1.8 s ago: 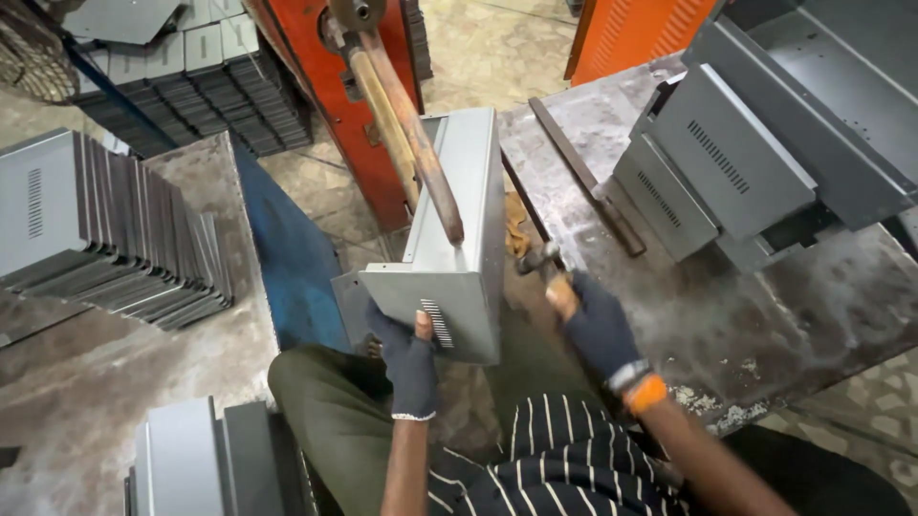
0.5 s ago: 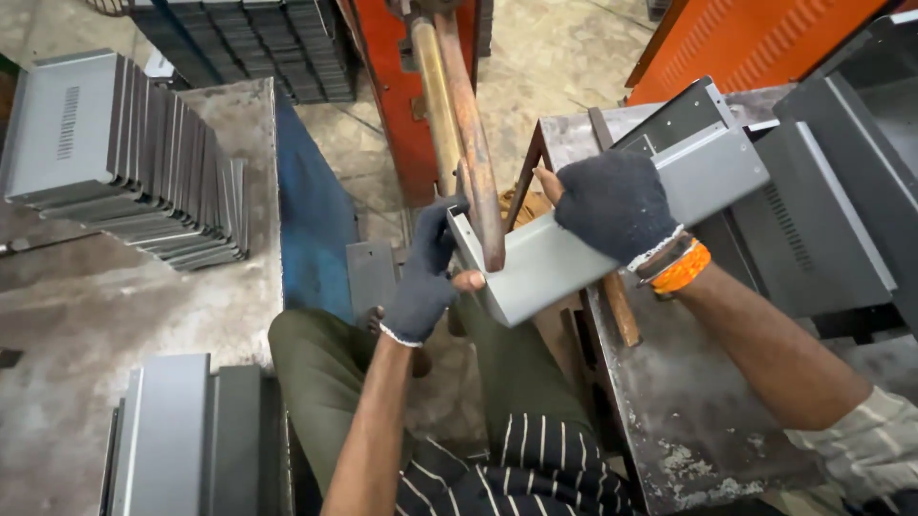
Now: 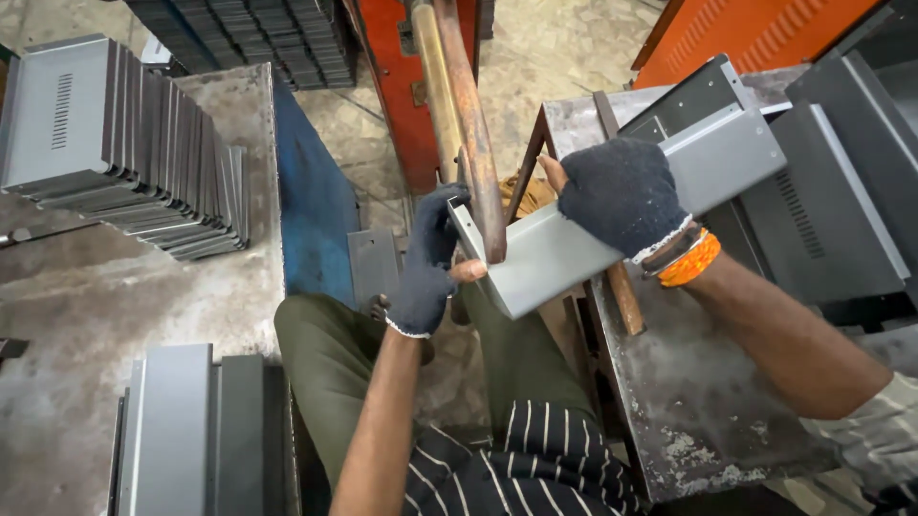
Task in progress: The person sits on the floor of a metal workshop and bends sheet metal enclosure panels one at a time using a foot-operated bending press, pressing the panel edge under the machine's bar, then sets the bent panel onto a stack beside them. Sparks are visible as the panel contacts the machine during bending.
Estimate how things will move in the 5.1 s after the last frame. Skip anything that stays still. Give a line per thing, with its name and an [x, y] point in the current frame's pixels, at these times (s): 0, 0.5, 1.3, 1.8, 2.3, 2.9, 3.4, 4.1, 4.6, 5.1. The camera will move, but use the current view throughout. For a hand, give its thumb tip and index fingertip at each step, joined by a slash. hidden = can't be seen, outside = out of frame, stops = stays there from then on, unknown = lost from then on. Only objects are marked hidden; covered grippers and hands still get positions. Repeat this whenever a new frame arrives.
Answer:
grey sheet metal enclosure with vented end: [617, 201] [615, 222] [591, 165] [546, 278] [530, 342] [345, 214] [334, 203] [338, 203] [342, 203] [354, 180]
left hand: [488, 269]/[460, 193] [487, 289]/[458, 215] [407, 213]/[449, 171] [316, 280]/[373, 243] [396, 285]/[404, 316] [433, 182]/[406, 196] [433, 182]/[405, 196] [442, 184]/[416, 190] [442, 189]/[420, 195] [469, 164]/[434, 165]
right hand: [547, 165]/[580, 190] [546, 199]/[579, 216] [519, 130]/[554, 151] [535, 218]/[565, 252] [647, 276]/[594, 260] [495, 273]/[511, 201] [493, 275]/[514, 206] [499, 273]/[517, 209] [504, 275]/[520, 218] [527, 208]/[524, 180]

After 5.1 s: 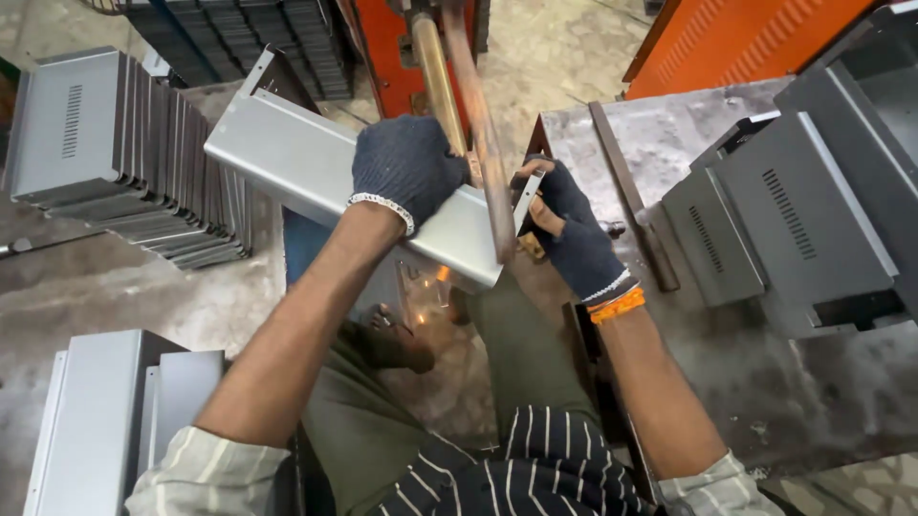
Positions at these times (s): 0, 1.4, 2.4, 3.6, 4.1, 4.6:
grey sheet metal enclosure with vented end: [359, 179] [883, 426] outside hidden hidden hidden
grey folded sheet metal enclosure body: [97, 416] hidden hidden outside [180, 334] [264, 227]
left hand: [470, 161]/[437, 163] outside/[913, 455] [651, 277]/[641, 264] [147, 356]/[39, 327] [350, 329]/[344, 262] [342, 278]/[344, 213]
right hand: [529, 201]/[525, 175] [848, 178]/[817, 216] [855, 121]/[867, 126] [249, 361]/[222, 309] [353, 365]/[340, 242] [376, 293]/[392, 233]

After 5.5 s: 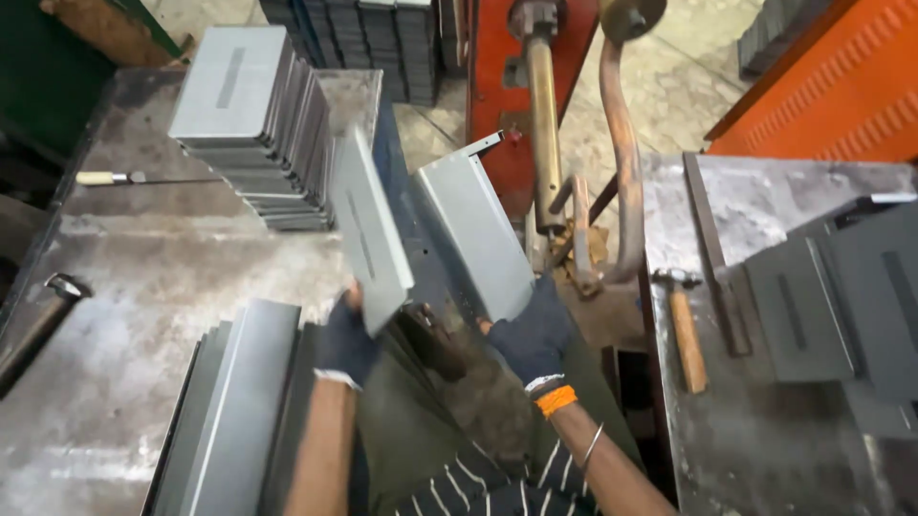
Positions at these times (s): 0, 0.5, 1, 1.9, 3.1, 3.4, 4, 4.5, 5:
grey folded sheet metal enclosure body: [476, 236] [486, 258] [497, 262] [614, 167] [646, 230] [654, 233] [656, 233] [669, 214] [686, 173]
flat grey vented end panel: [370, 229] [377, 306] [369, 298] [387, 313] [451, 277] [502, 290] [520, 292] [538, 275] [568, 220]
left hand: [346, 280]/[367, 266] [372, 324]/[382, 302] [410, 315]/[441, 306] [417, 296]/[436, 296] [467, 298]/[492, 293] [477, 287]/[502, 307] [491, 277]/[526, 289] [561, 325]/[514, 262] [598, 320]/[531, 217]
right hand: [482, 317]/[539, 272] [504, 344]/[565, 298] [507, 344]/[559, 305] [566, 255]/[665, 208] [630, 322]/[616, 297] [626, 334]/[608, 312] [618, 366]/[619, 329] [633, 334]/[639, 307] [654, 260]/[632, 248]

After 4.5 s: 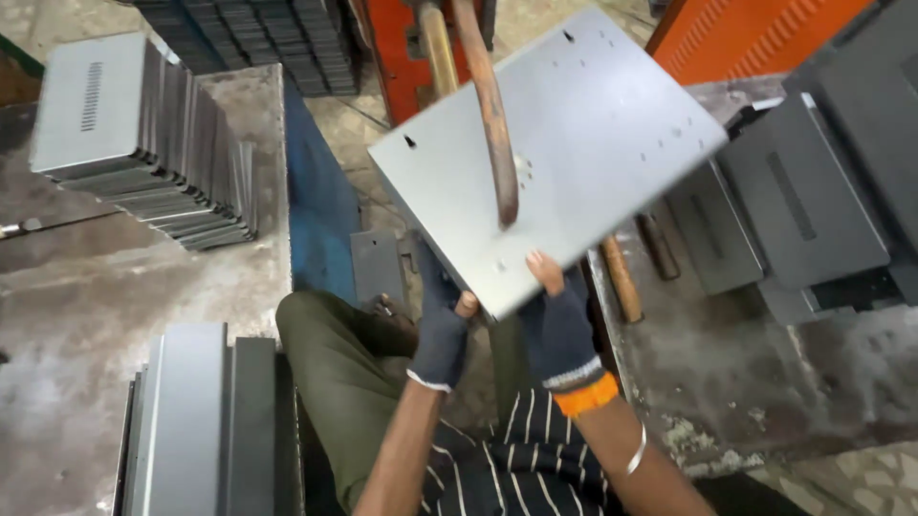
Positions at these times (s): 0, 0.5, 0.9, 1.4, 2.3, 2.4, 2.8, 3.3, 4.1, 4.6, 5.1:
grey folded sheet metal enclosure body: [548, 158] [548, 116] [548, 117] [548, 124] [527, 169] [540, 153] [559, 137] [561, 132] [562, 127] [534, 134] [494, 139]
flat grey vented end panel: [427, 241] [430, 186] [436, 190] [438, 199] [528, 291] [540, 273] [543, 264] hidden hidden hidden hidden
left hand: [470, 285]/[422, 236] [500, 271]/[427, 189] [499, 266]/[431, 177] [502, 286]/[432, 192] [417, 269]/[429, 231] [436, 252]/[453, 220] [449, 244]/[467, 212] [447, 241]/[465, 218] [497, 258]/[477, 215] [461, 267]/[429, 222] [413, 259]/[391, 227]
right hand: [541, 278]/[543, 252] [535, 203]/[518, 198] [540, 207]/[525, 200] [538, 225]/[520, 214] [626, 215]/[600, 204] [639, 204]/[613, 192] [654, 205]/[636, 197] [654, 207]/[630, 201] [658, 174]/[624, 165] [624, 190]/[605, 184] [591, 208]/[582, 199]

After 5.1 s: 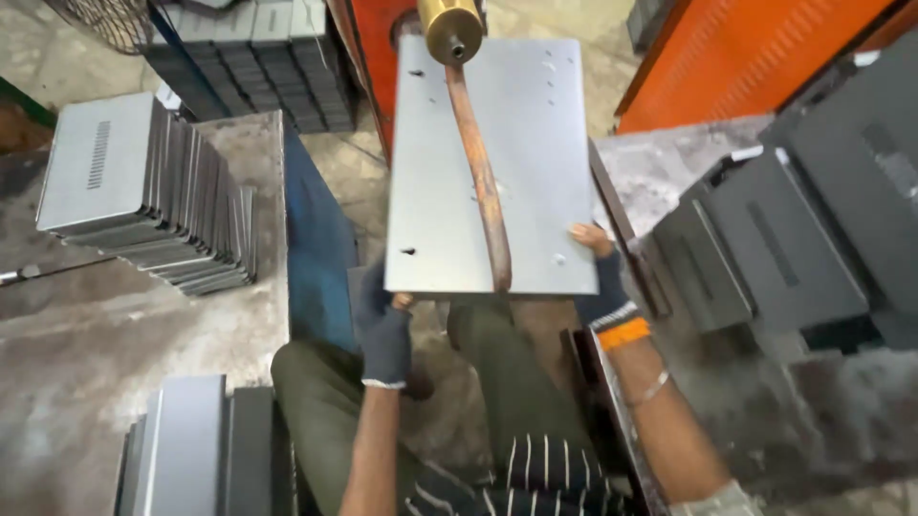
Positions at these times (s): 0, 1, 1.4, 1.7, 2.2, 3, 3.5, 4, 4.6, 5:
ball-peen hammer with wooden handle: [622, 323] [622, 323] [622, 323] [622, 323] [627, 295] [661, 472] [682, 463] [645, 427] [628, 308] [627, 315]
grey folded sheet metal enclosure body: [491, 175] [499, 174] [531, 226] [505, 228] [515, 230] [511, 248] [510, 263] [517, 261] [514, 249] [535, 289]
flat grey vented end panel: hidden [490, 294] [482, 314] [475, 335] [484, 338] [482, 356] [488, 365] [497, 362] [474, 346] [450, 321]
left hand: [413, 295]/[391, 263] [410, 279]/[382, 250] [480, 315]/[438, 264] [470, 340]/[431, 315] [473, 339]/[444, 313] [480, 350]/[442, 328] [486, 355]/[448, 323] [491, 352]/[461, 328] [489, 326]/[416, 288] [465, 304]/[424, 254]
right hand: [587, 239]/[577, 230] [592, 245]/[562, 230] [559, 253]/[539, 248] [538, 263]/[527, 260] [613, 278]/[624, 265] [590, 413]/[595, 393] [650, 392]/[620, 371] [634, 383]/[609, 358] [620, 288]/[619, 276] [549, 245]/[546, 210]

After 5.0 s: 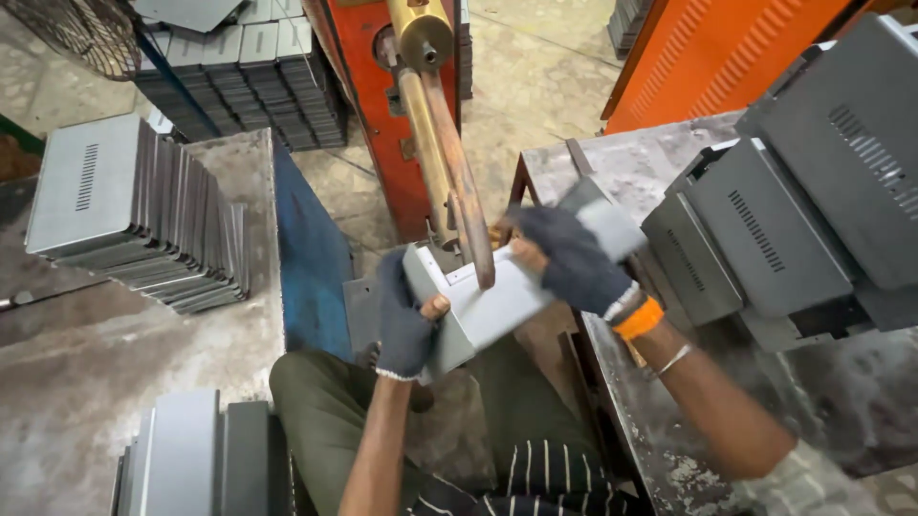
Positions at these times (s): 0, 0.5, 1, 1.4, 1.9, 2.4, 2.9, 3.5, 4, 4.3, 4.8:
grey folded sheet metal enclosure body: [516, 280] [561, 233] [575, 235] [572, 227] [580, 229] [560, 217] [576, 244] [472, 374] [494, 372] [520, 353] [390, 343]
flat grey vented end panel: [435, 312] [452, 278] [463, 283] [461, 284] [461, 279] [450, 272] [457, 296] [466, 367] [490, 364] [527, 346] [515, 360]
left hand: [449, 297]/[410, 251] [461, 269]/[438, 209] [468, 288]/[448, 223] [468, 287]/[445, 221] [474, 283]/[442, 222] [379, 250]/[438, 209] [332, 300]/[348, 301] [377, 377]/[395, 359] [366, 360]/[380, 343] [393, 306]/[415, 329] [442, 289]/[418, 317]
right hand: [526, 235]/[524, 203] [514, 193]/[553, 214] [531, 198]/[564, 220] [529, 203]/[559, 219] [535, 213]/[559, 220] [504, 192]/[542, 206] [527, 218]/[558, 226] [578, 288]/[581, 320] [628, 281]/[551, 284] [685, 283]/[592, 292] [590, 293]/[592, 277]

